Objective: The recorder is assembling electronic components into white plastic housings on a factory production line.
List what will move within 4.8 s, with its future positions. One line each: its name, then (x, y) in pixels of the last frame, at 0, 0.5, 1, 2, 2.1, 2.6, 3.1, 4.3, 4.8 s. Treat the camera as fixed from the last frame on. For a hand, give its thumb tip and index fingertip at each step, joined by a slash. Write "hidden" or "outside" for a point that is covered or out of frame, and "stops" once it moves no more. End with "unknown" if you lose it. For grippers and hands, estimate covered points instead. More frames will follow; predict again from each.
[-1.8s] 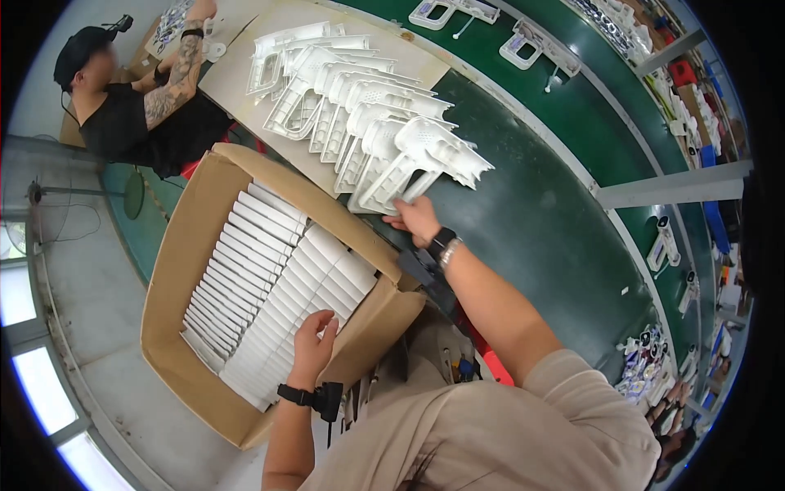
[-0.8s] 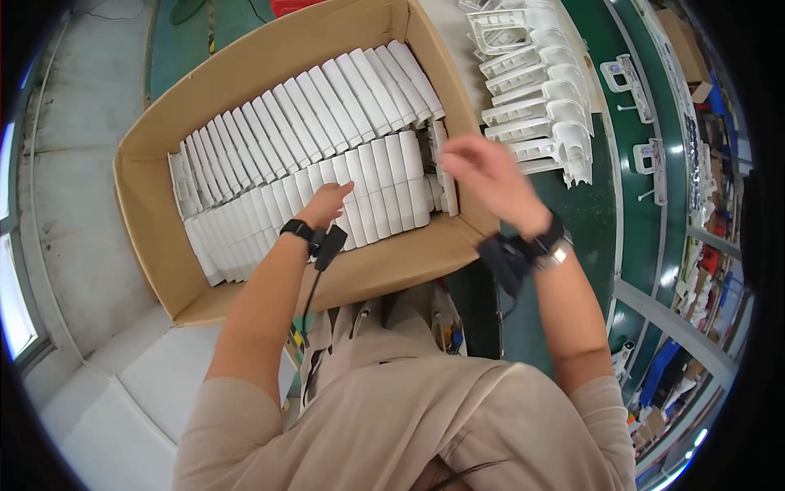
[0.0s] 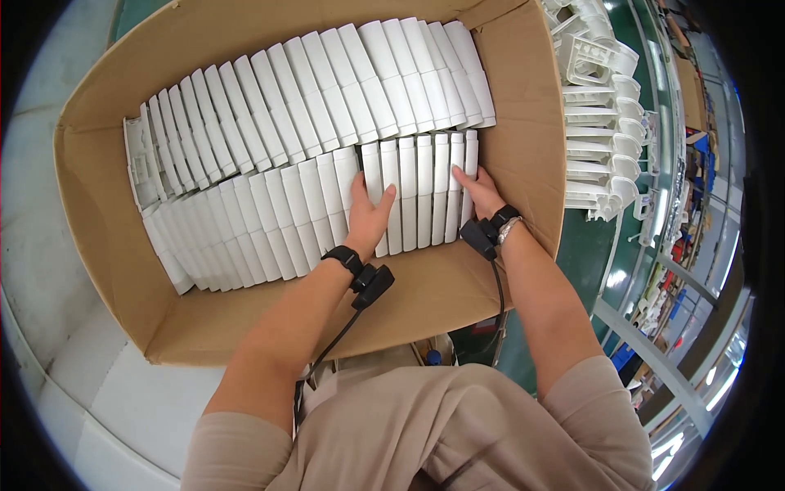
stack of white plastic housings: (420, 191) (430, 193) (429, 192) (622, 323) (621, 332) (566, 292) (547, 313) (593, 220) (593, 220)
left hand: (398, 187)/(365, 177) (409, 179)/(377, 166) (408, 175)/(384, 171) (533, 389)/(549, 335) (555, 382)/(567, 335) (528, 325)/(513, 288) (503, 323)/(517, 322) (558, 297)/(551, 288) (248, 193)/(250, 184)
right hand: (457, 170)/(460, 165) (462, 169)/(466, 163) (454, 181)/(463, 165) (607, 382)/(655, 323) (607, 379)/(646, 331) (576, 325)/(583, 287) (594, 307)/(576, 291) (550, 319)/(560, 302) (570, 310)/(575, 290)

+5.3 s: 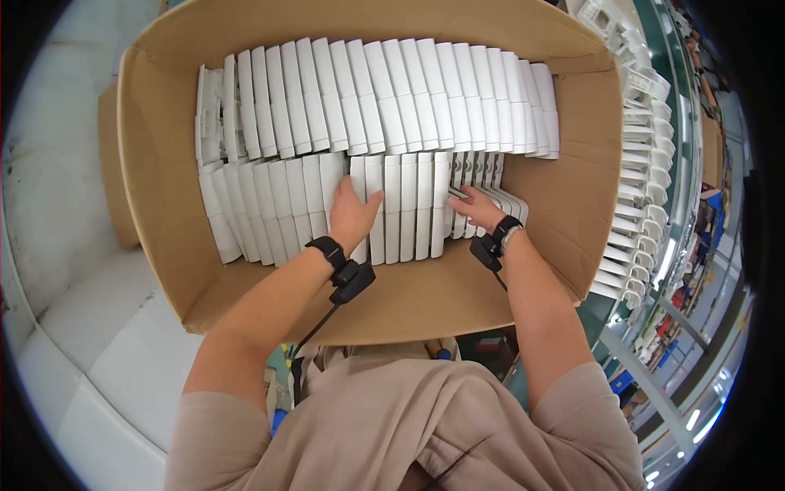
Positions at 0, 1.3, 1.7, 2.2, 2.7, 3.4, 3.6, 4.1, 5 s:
stack of white plastic housings: (399, 206) (451, 251) (599, 328) (560, 368) (553, 343) (577, 308) (579, 315) (593, 308) (593, 308)
stack of white plastic housings: (294, 209) (294, 209) (294, 209) (294, 209) (294, 209) (294, 209) (294, 209) (294, 209) (318, 210)
left hand: (376, 191)/(343, 179) (399, 220)/(398, 252) (560, 409)/(556, 370) (566, 380)/(563, 360) (539, 345)/(543, 357) (550, 329)/(548, 342) (535, 345)/(522, 354) (342, 203)/(347, 187) (306, 183)/(305, 184)
right hand: (448, 203)/(459, 187) (517, 242)/(509, 205) (613, 392)/(641, 332) (574, 388)/(588, 363) (582, 365)/(586, 324) (570, 355)/(563, 349) (573, 335)/(570, 322) (540, 365)/(537, 353) (330, 194)/(345, 179)

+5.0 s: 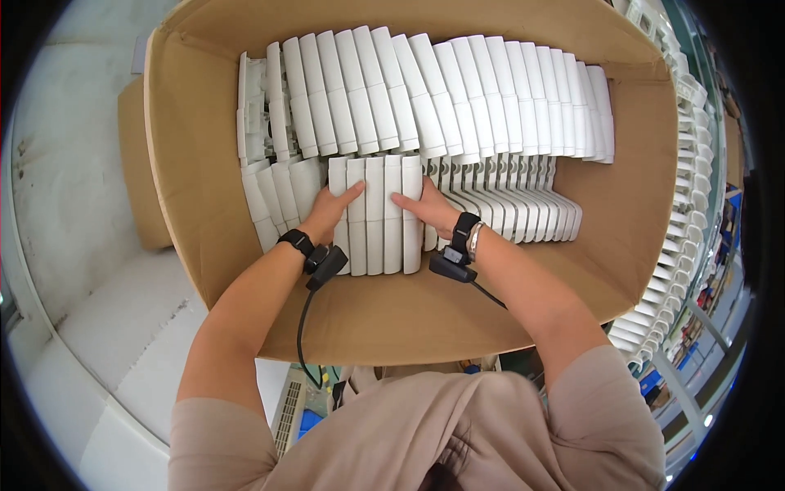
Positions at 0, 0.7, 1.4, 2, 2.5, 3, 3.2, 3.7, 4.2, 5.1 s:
stack of white plastic housings: (375, 212) (425, 298) (572, 432) (592, 401) (592, 395) (601, 385) (620, 384) (591, 340) (613, 354) (613, 347)
left hand: (364, 184)/(358, 184) (368, 289)/(352, 203) (588, 408)/(582, 395) (588, 381)/(581, 377) (571, 389)/(565, 390) (569, 386)/(573, 383) (580, 378)/(584, 371) (569, 377)/(563, 368) (624, 359)/(640, 346) (585, 340)/(601, 332)
right hand: (391, 196)/(402, 179) (489, 341)/(513, 237) (566, 429)/(575, 407) (588, 403)/(601, 371) (597, 390)/(598, 375) (615, 371)/(614, 360) (631, 384)/(637, 377) (598, 368)/(597, 349) (611, 358)/(617, 340) (592, 352)/(583, 344)

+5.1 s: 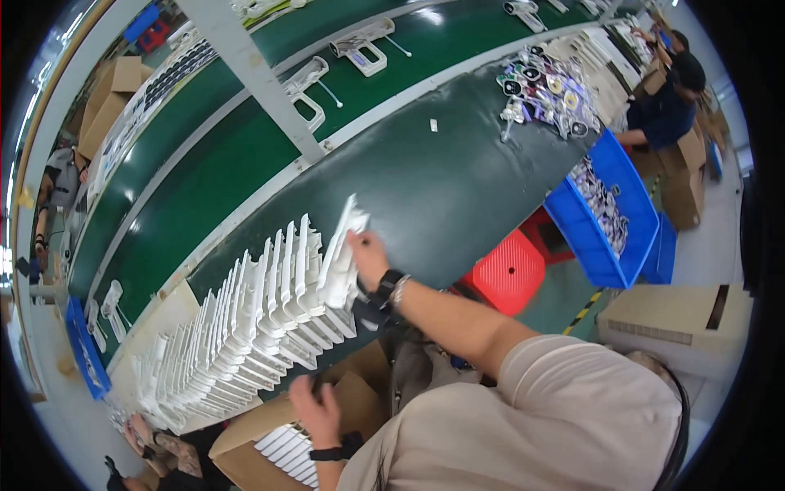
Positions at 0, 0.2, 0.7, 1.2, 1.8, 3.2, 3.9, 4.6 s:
white plastic toy gun half-shell: (343, 252) (397, 216) (399, 206) stops
left hand: (326, 388)/(305, 378) (354, 393)/(338, 380) (349, 390)/(334, 379) (374, 344)/(363, 327) (436, 287)/(429, 276) (463, 253)/(457, 250) (475, 224)/(470, 217) (468, 263)/(463, 254)
right hand: (351, 232)/(359, 237) (414, 193)/(416, 196) (477, 316)/(481, 310) (501, 318)/(498, 311) (548, 266)/(541, 265) (515, 210)/(515, 204) (534, 203)/(524, 197) (521, 208)/(510, 190)

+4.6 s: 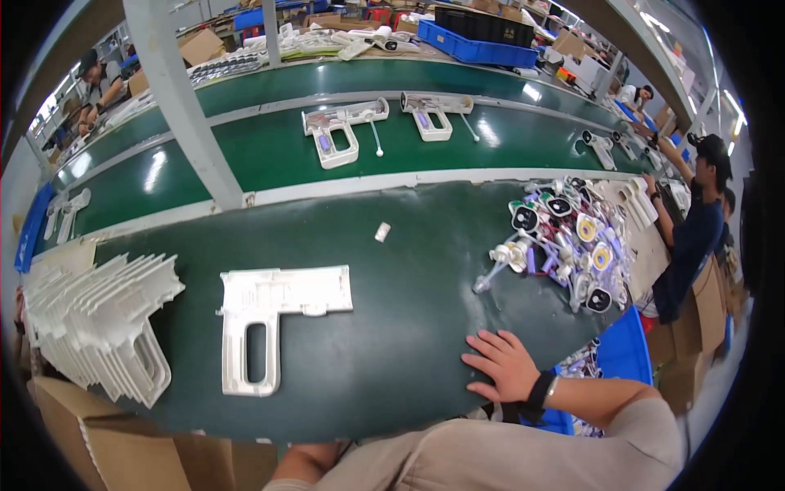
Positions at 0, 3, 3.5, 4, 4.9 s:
wired motor and circuit board assembly: (527, 233) (527, 233) (515, 231) (570, 232) (531, 280)
right hand: (470, 386)/(466, 358) (522, 350)/(521, 346) (530, 211)/(527, 198) (608, 203)/(605, 198) (561, 249)/(563, 239)

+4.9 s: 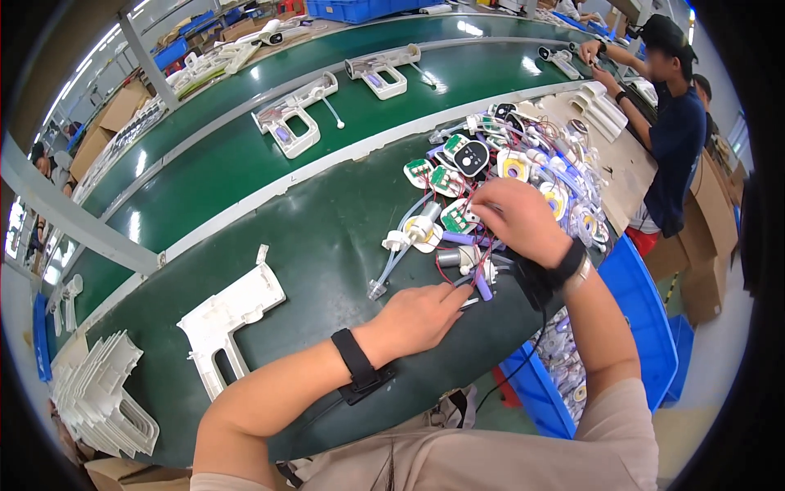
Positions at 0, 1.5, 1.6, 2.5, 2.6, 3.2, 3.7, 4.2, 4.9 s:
wired motor and circuit board assembly: (466, 252) (163, 389) (157, 407) (165, 384) (167, 379) (183, 443) (203, 381) (215, 335) (224, 326)
left hand: (455, 316)/(468, 291) (125, 283)/(109, 221) (111, 297)/(91, 237) (116, 314)/(112, 268) (121, 314)/(115, 269) (138, 430)/(111, 383) (160, 371)/(165, 358) (186, 356)/(172, 335) (194, 341)/(176, 316)
right hand: (477, 214)/(477, 200) (305, 344)/(276, 263) (260, 353)/(231, 267) (200, 369)/(200, 329) (203, 369)/(204, 330) (214, 403)/(187, 327) (238, 378)/(204, 352) (246, 344)/(235, 320) (236, 335)/(236, 311)

